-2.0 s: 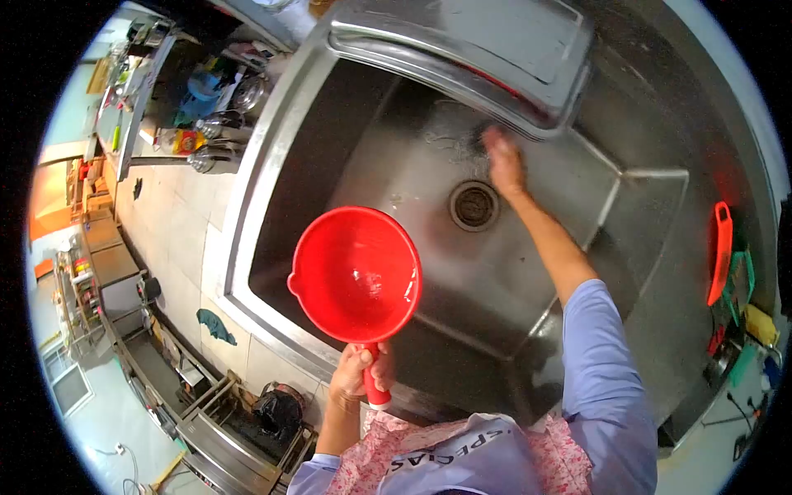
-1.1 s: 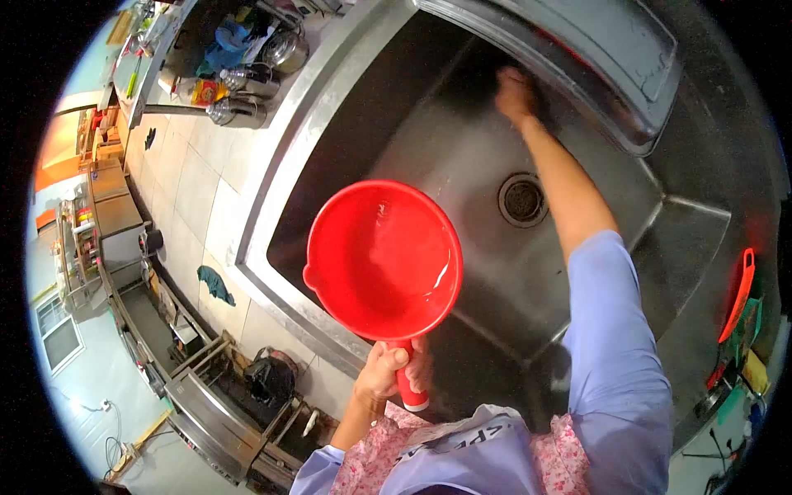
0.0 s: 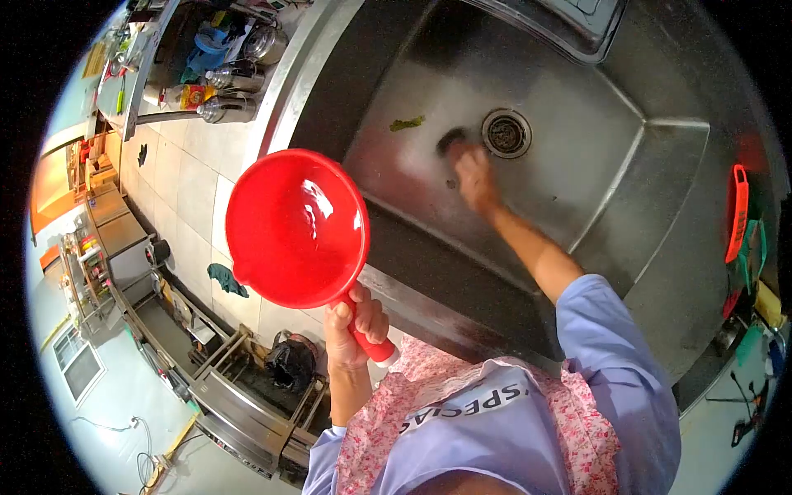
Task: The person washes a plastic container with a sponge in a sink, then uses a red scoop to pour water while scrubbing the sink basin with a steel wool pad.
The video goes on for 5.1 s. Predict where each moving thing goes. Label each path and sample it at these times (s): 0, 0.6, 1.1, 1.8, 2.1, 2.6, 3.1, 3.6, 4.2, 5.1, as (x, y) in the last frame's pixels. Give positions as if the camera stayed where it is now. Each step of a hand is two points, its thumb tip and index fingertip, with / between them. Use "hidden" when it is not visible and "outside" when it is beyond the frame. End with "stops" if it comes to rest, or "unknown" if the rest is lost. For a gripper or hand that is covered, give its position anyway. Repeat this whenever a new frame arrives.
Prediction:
red plastic scoop: (297, 229) (322, 243) (372, 243) (397, 232) (407, 214) (398, 208) (364, 201) (388, 194) (409, 165) (415, 154)
steel wool pad: (452, 142) (433, 213) (466, 240) (523, 155) (479, 147) (491, 106) (381, 116) (543, 122) (491, 111) (417, 104)
left hand: (341, 306)/(357, 299) (361, 328)/(377, 320) (401, 329)/(409, 321) (423, 318)/(428, 312) (430, 301)/(433, 299) (421, 290)/(426, 288) (394, 286)/(402, 284) (411, 279)/(417, 278) (430, 239)/(433, 243) (435, 224)/(439, 226)
right hand: (461, 179)/(449, 163) (458, 209)/(443, 197) (493, 239)/(473, 231) (510, 181)/(523, 162) (484, 174)/(473, 157) (518, 120)/(498, 105) (394, 132)/(386, 117) (553, 143)/(554, 120) (578, 85)/(583, 73) (439, 104)/(430, 101)

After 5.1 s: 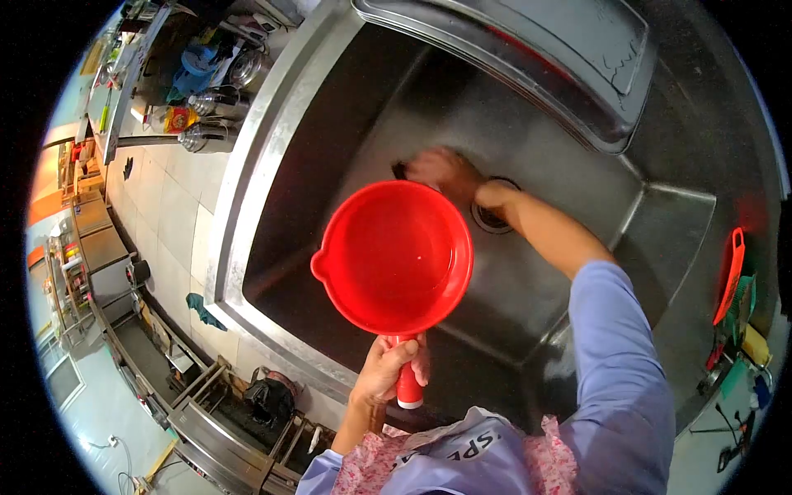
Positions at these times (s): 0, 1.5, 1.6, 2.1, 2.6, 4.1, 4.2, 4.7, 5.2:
red plastic scoop: (396, 257) (414, 269) (413, 270) (490, 327) (619, 404) (391, 380) (387, 371) (353, 363) (264, 367)
steel wool pad: (402, 171) (656, 196) (652, 242) hidden hidden (696, 216) (693, 216) (573, 232) (477, 232)
left hand: (416, 343)/(421, 341) (424, 340)/(428, 341) (424, 340)/(429, 341) (480, 393)/(477, 386) (558, 454)/(551, 436) (417, 447)/(410, 436) (416, 443)/(410, 432) (392, 431)/(390, 425) (336, 430)/(339, 419)
right hand: (426, 172)/(416, 168) (649, 213)/(648, 205) (632, 244)/(632, 237) (649, 283)/(651, 276) (579, 345)/(577, 333) (668, 219)/(669, 214) (667, 212)/(669, 207) (566, 247)/(574, 238) (481, 253)/(476, 239)

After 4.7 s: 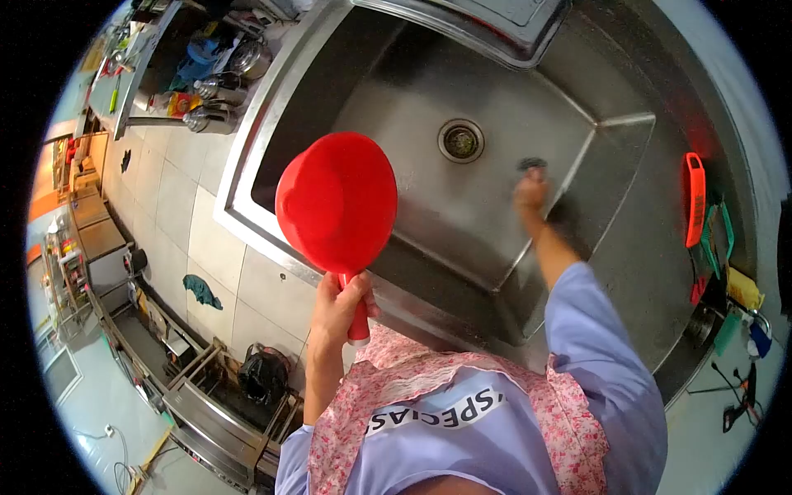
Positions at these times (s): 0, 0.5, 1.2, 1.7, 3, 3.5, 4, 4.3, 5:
red plastic scoop: (337, 204) (271, 191) (272, 195) (319, 182) (408, 172) (508, 224) (369, 206) (364, 209) (407, 219)
steel wool pad: (532, 166) (444, 160) (340, 158) (496, 107) (479, 171) (462, 213) (447, 252) (483, 196) (493, 186)
left hand: (366, 273)/(365, 275) (317, 256)/(320, 257) (314, 256)/(318, 255) (351, 250)/(352, 253) (425, 256)/(420, 258) (457, 293)/(448, 276) (394, 294)/(385, 289) (393, 297)/(386, 296) (415, 311)/(408, 314)
right hand: (527, 179)/(534, 171) (449, 177)/(444, 167) (354, 163)/(355, 160) (486, 124)/(485, 111) (485, 176)/(485, 159) (505, 184)/(505, 182) (454, 259)/(450, 250) (465, 221)/(465, 212) (502, 191)/(495, 167)

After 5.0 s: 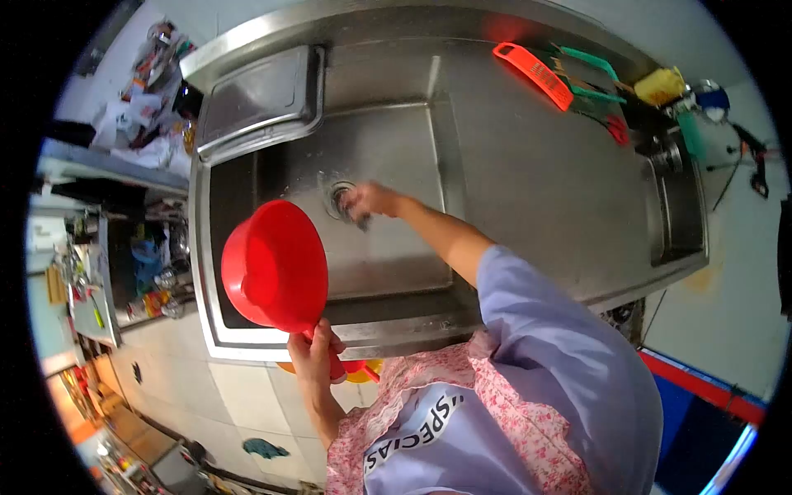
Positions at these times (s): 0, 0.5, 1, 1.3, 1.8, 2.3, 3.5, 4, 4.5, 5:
red plastic scoop: (276, 267) (298, 275) (340, 269) (354, 281) (399, 353) (472, 385) (662, 219) (618, 254) (618, 280) (489, 389)
steel wool pad: (354, 213) (365, 229) (504, 173) (600, 193) (601, 220) (557, 245) (616, 204) (644, 172) (620, 189) (620, 200)
left hand: (322, 321)/(324, 327) (341, 331)/(338, 333) (368, 325)/(363, 327) (382, 333)/(378, 336) (420, 386)/(415, 383) (471, 396)/(470, 395) (648, 254)/(643, 258) (625, 284)/(620, 287) (614, 316)/(615, 309) (500, 390)/(507, 389)
right hand: (360, 211)/(347, 201) (387, 227)/(371, 220) (526, 202)/(519, 189) (609, 213)/(609, 197) (610, 252)/(611, 235) (576, 287)/(571, 273) (647, 228)/(645, 219) (664, 195)/(664, 182) (631, 235)/(635, 212) (632, 268)/(634, 248)

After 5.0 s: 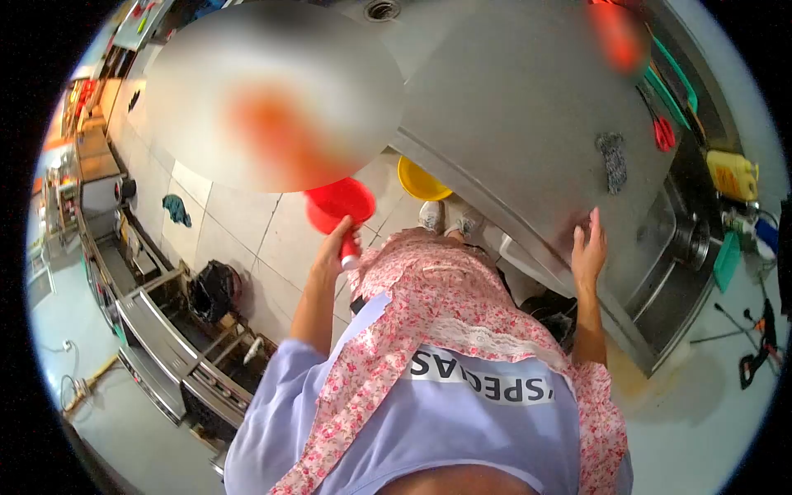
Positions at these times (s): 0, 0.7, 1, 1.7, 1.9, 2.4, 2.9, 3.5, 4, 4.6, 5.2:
red plastic scoop: (340, 205) hidden hidden (453, 213) (453, 213) hidden hidden hidden hidden hidden hidden
left hand: (348, 216)/(356, 226) (419, 178)/(426, 182) (414, 176)/(418, 180) (412, 230)/(412, 232) (426, 253)/(424, 254) (611, 266)/(610, 263) (630, 258)/(623, 256) (625, 258)/(621, 252) (626, 258)/(622, 253) (626, 257)/(622, 253) (636, 270)/(634, 258)
right hand: (580, 229)/(596, 208) (571, 235)/(584, 218) (573, 237)/(586, 221) (580, 251)/(594, 239) (591, 268)/(604, 256) (645, 349)/(641, 346) (656, 325)/(659, 321) (684, 290)/(682, 287) (708, 238)/(708, 232) (693, 263)/(681, 262) (684, 257)/(680, 253)

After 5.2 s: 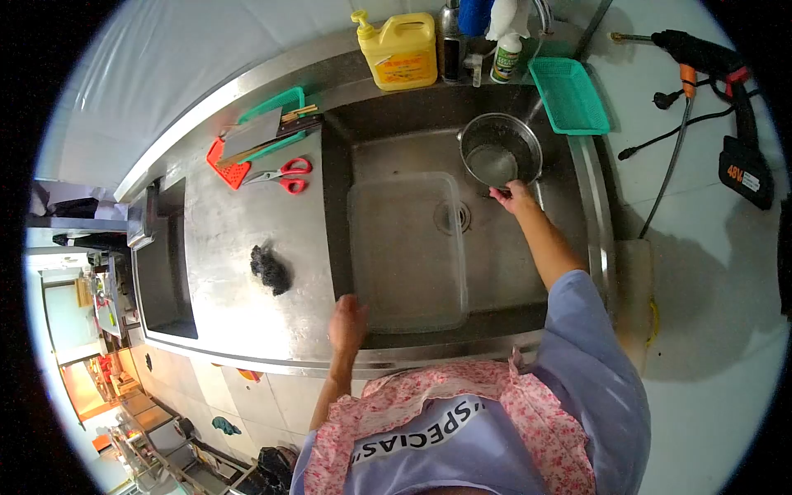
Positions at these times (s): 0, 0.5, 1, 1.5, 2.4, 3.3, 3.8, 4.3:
round steel pot: (500, 151) (500, 153) (509, 163) (529, 231) (517, 284) (490, 289) (461, 343) (433, 419)
clear plastic container: (406, 252) (408, 254) (420, 228) (433, 190) (450, 196) (463, 167) stops
left hand: (365, 311)/(354, 304) (384, 327)/(381, 309) (381, 291)/(382, 292) (386, 244)/(382, 245) (393, 223)/(383, 220) (455, 301)/(454, 296) (404, 392)/(414, 382) (371, 455)/(383, 445)
right hand: (505, 181)/(499, 182) (506, 182)/(498, 185) (519, 192)/(513, 193) (543, 262)/(540, 262) (541, 306)/(540, 300) (525, 320)/(521, 315) (512, 401)/(510, 396) (456, 482)/(456, 475)

